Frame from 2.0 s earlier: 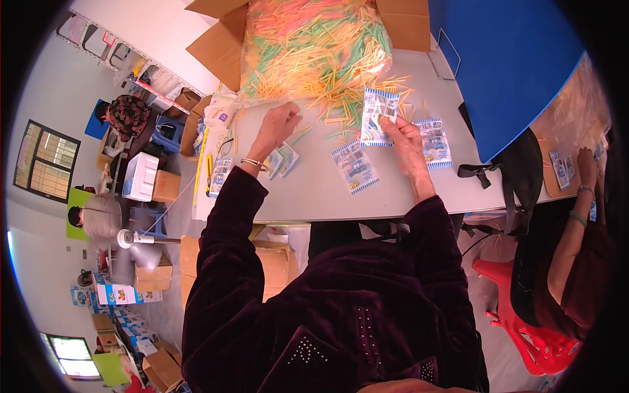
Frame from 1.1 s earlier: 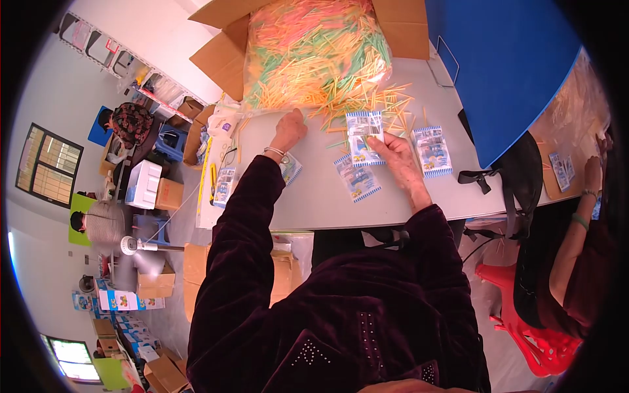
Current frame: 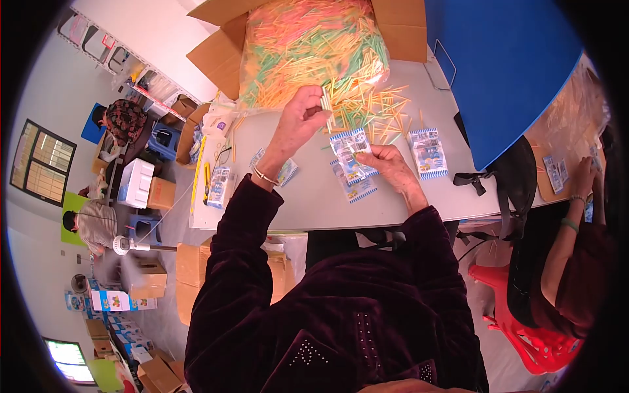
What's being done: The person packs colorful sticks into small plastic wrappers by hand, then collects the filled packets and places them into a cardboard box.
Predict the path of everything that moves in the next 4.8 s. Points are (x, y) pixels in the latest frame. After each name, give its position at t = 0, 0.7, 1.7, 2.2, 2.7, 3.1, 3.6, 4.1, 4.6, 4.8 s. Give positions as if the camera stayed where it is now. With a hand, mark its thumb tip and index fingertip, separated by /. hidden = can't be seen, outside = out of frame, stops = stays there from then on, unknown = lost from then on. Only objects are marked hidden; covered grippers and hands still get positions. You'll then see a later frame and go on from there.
blue-and-white plastic wrapper: (353, 154) (353, 161) (353, 157) (357, 156) (355, 144) (357, 141) (353, 147) (349, 152) (347, 156) (341, 160)
small bunch of colorful sticks: (326, 106) (341, 121) (336, 135) (346, 143) (356, 151) (355, 149) (352, 156) (350, 159) (349, 161) (341, 166)
left hand: (328, 114)/(326, 97) (340, 134)/(338, 104) (330, 129)/(335, 126) (348, 143)/(351, 135) (352, 143)/(347, 122) (355, 144)/(352, 122) (357, 146)/(355, 127) (348, 159)/(348, 134) (342, 165)/(341, 137) (345, 153)/(344, 127)

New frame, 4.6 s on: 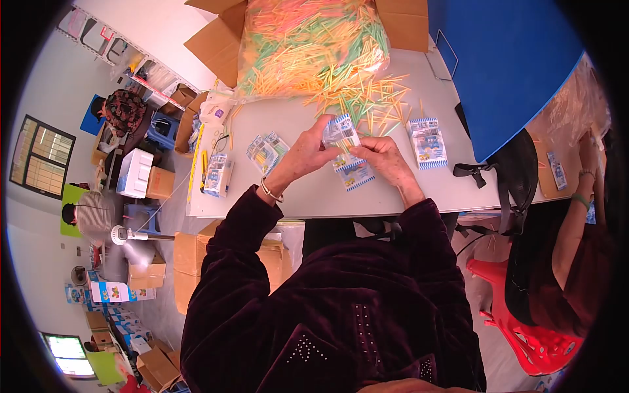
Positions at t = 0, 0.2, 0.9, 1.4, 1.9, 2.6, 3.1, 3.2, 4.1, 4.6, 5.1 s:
blue-and-white plastic wrapper: (343, 142) (336, 147) (255, 154) stops
blue-and-white plastic wrapper: (354, 171) (354, 171) (354, 171) (348, 161) (347, 151) (417, 107) (398, 118) (386, 129) (358, 160) (373, 143) (376, 131)
small bunch of colorful sticks: (345, 147) (337, 152) (258, 157) stops
left hand: (339, 152)/(339, 124) (342, 139)/(341, 113) (256, 140)/(250, 132) (337, 148)/(331, 139) (339, 141)/(340, 135) (377, 160)/(361, 117) (359, 118)/(340, 92) (356, 120)/(338, 92) (345, 96)/(341, 86) (336, 96)/(331, 91) (343, 103)/(350, 107)

